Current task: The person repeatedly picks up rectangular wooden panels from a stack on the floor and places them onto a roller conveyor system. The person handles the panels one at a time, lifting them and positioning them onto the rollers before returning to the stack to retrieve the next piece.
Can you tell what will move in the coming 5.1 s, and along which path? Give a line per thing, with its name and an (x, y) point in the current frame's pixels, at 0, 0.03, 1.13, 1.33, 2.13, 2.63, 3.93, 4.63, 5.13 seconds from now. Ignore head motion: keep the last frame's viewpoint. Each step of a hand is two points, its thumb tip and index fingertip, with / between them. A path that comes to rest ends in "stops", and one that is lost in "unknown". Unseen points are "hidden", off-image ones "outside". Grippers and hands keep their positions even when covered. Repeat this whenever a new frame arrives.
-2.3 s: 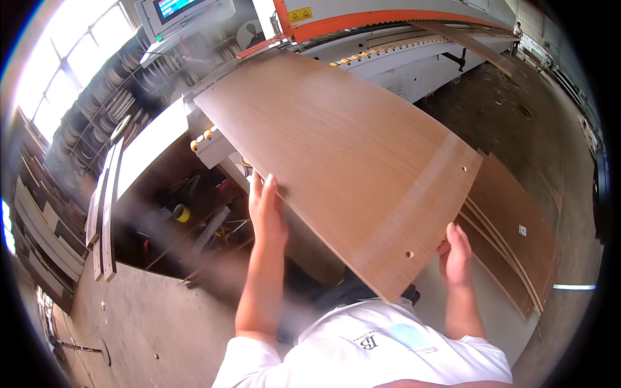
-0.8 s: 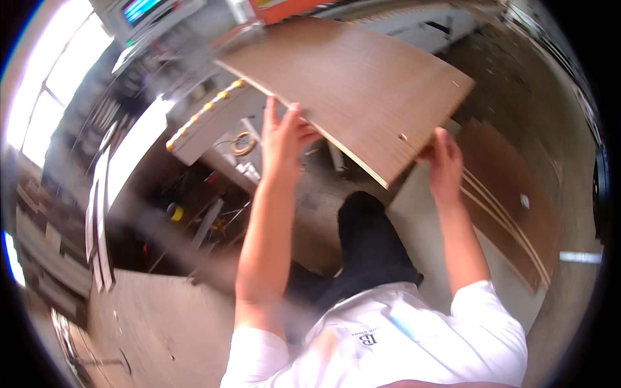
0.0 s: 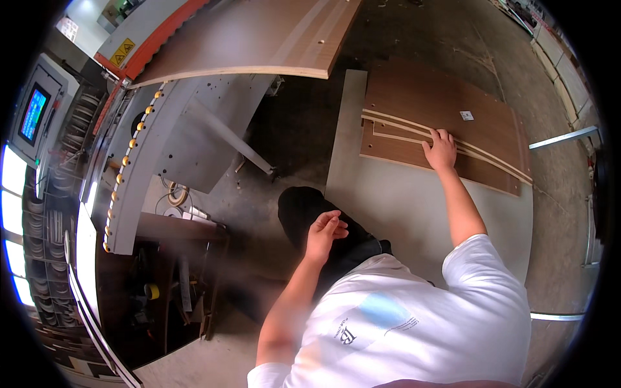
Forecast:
wide brown wooden panel with white label: (448, 112) (448, 112) (424, 146) (409, 155) (289, 160) (204, 178) (191, 181) outside outside
left hand: (336, 218)/(341, 214) (336, 218)/(341, 214) (345, 180)/(357, 184) (327, 190)/(339, 194) (211, 220)/(217, 217) (143, 218)/(138, 203) (168, 211)/(152, 201) (292, 189)/(296, 180) (346, 230)/(348, 222)
right hand: (426, 142)/(433, 130) (426, 142)/(432, 130) (466, 169)/(470, 163) (500, 182)/(510, 183) (469, 180)/(459, 182) (430, 153)/(413, 150) (354, 185)/(342, 193) (370, 152)/(369, 146) (436, 144)/(447, 124)

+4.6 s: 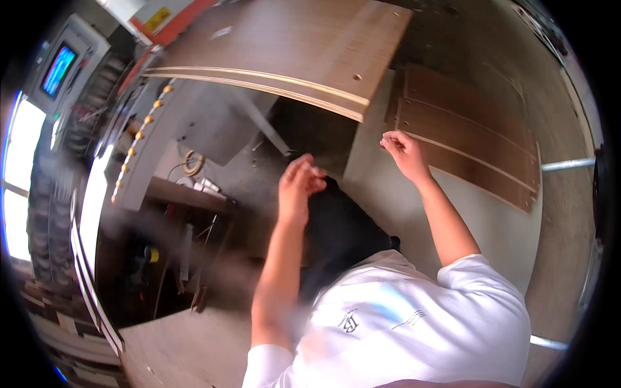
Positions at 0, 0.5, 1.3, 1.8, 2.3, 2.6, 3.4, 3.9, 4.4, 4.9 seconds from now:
narrow brown wooden panel: (466, 144) (464, 136) (441, 146) (391, 174) (381, 180) (356, 170) (221, 145) (175, 139) (168, 112) (190, 69)
left hand: (306, 165)/(311, 158) (353, 216)/(355, 209) (368, 201)/(369, 197) (372, 155)/(375, 158) (344, 180)/(350, 177) (354, 201)/(356, 205) (218, 132)/(228, 130) (169, 120)/(159, 125) (166, 103)/(165, 100) (182, 79)/(183, 78)
right hand: (386, 142)/(387, 136) (453, 148)/(467, 130) (426, 169)/(434, 133) (407, 175)/(413, 149) (402, 218)/(408, 184) (396, 219)/(406, 182) (411, 191)/(421, 167) (312, 195)/(314, 205) (277, 151)/(279, 165) (312, 98)/(304, 113)

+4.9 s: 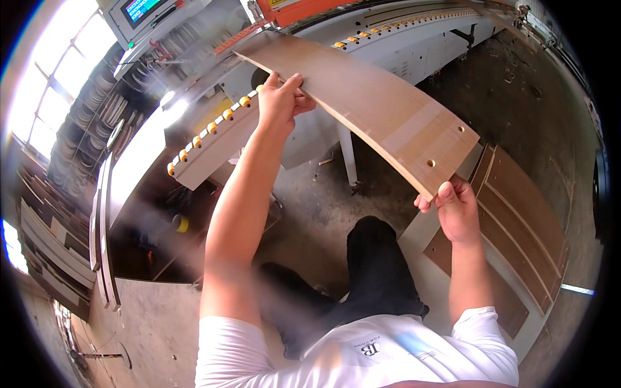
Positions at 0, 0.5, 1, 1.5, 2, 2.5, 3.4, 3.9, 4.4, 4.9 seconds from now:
narrow brown wooden panel: (364, 99) (436, 78) (458, 70) (480, 62) (499, 56) (499, 56) (499, 56) (499, 56) hidden hidden
narrow brown wooden panel: (480, 281) (480, 281) (478, 277) (464, 262) (394, 233) (367, 194) (330, 136) (346, 116) (391, 84) (415, 60)
left hand: (300, 77)/(300, 77) (345, 74)/(325, 66) (346, 280)/(349, 276) (391, 286)/(393, 275) (410, 266)/(411, 257) (355, 197)/(361, 190) (265, 102)/(254, 94) (279, 85)/(279, 83) (321, 57)/(317, 58) (383, 238)/(384, 232)
right hand: (448, 185)/(427, 189) (460, 154)/(446, 145) (455, 283)/(472, 249) (445, 273)/(462, 238) (423, 250)/(449, 221) (470, 290)/(465, 287) (403, 224)/(386, 226) (430, 196)/(413, 188) (469, 142)/(448, 141) (466, 191)/(469, 188)

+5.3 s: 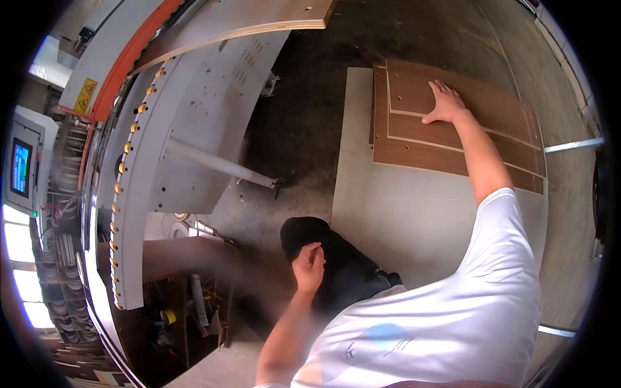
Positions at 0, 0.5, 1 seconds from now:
narrow brown wooden panel: (461, 101) (453, 94) (420, 164)
left hand: (321, 250)/(321, 245) (325, 242)/(325, 238) (343, 191)/(360, 186)
right hand: (429, 121)/(432, 81) (432, 125)/(419, 83) (364, 193)/(365, 151)

